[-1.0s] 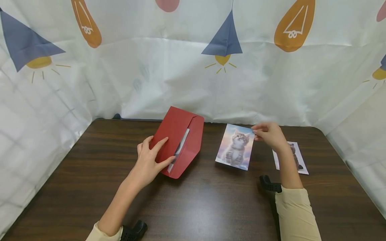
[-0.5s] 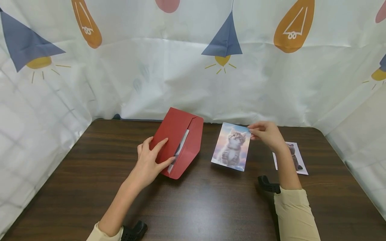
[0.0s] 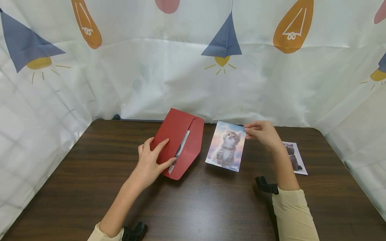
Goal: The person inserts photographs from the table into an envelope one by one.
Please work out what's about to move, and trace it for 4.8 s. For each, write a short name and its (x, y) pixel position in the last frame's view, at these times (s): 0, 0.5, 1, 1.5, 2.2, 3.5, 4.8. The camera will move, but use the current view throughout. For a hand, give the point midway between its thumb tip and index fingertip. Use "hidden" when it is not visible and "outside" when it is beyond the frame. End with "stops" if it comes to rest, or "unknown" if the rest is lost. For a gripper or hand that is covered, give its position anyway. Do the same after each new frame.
pastel tabby kitten photo: (226, 146) (221, 147) (217, 148) (213, 149) (207, 152) (200, 155) (194, 156)
right hand: (240, 129) (235, 129) (231, 130) (227, 130) (221, 132) (213, 136) (208, 138)

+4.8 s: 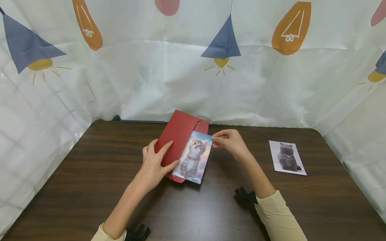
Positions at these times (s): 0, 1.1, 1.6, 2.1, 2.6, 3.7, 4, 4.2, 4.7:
right hand: (207, 139) (203, 138) (200, 139) (196, 139) (195, 139) (191, 136) (190, 135) stops

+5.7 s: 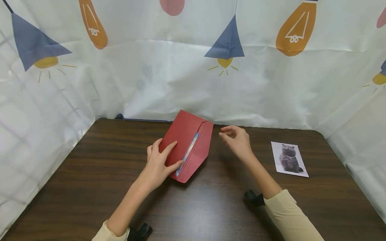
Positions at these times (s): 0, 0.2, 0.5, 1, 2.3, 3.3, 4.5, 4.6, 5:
right hand: (215, 133) (218, 133) (223, 135) (230, 136) (254, 134) (269, 134) (284, 139) (285, 140) (290, 142)

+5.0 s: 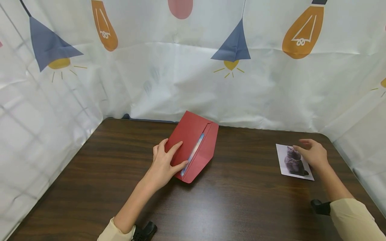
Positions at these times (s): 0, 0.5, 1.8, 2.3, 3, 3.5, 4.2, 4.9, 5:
gray cat photo with white background: (294, 162) (294, 162) (293, 163) (293, 163) (290, 162) (288, 160) (285, 158) (278, 155) (278, 154)
right hand: (296, 144) (301, 149) (303, 152) (302, 150) (299, 148) (298, 145) (294, 143) (288, 139) (288, 138)

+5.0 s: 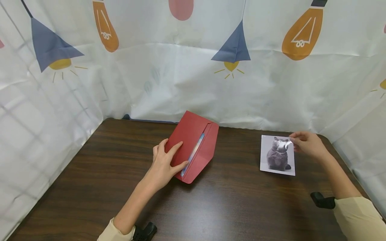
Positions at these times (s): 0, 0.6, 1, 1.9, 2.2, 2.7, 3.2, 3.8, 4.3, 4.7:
gray cat photo with white background: (277, 155) (272, 154) (268, 153) (258, 151) (253, 150) (247, 150) (242, 150) (236, 150) (231, 151) (226, 152)
right hand: (288, 139) (282, 138) (278, 137) (269, 134) (265, 134) (257, 134) (252, 133) (246, 133) (240, 134) (235, 135)

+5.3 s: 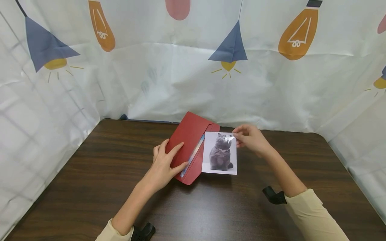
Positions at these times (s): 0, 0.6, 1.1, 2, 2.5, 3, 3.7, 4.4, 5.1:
pastel tabby kitten photo: (193, 156) (192, 157) (185, 171) (185, 172) (185, 172) (185, 172) (184, 173) stops
gray cat photo with white background: (220, 153) (214, 152) (209, 152) (206, 152) (204, 151) (203, 150) (201, 151) (199, 153) (197, 154)
right hand: (228, 136) (224, 136) (222, 137) (217, 137) (216, 137) (213, 136) (209, 136) (204, 136) (202, 138)

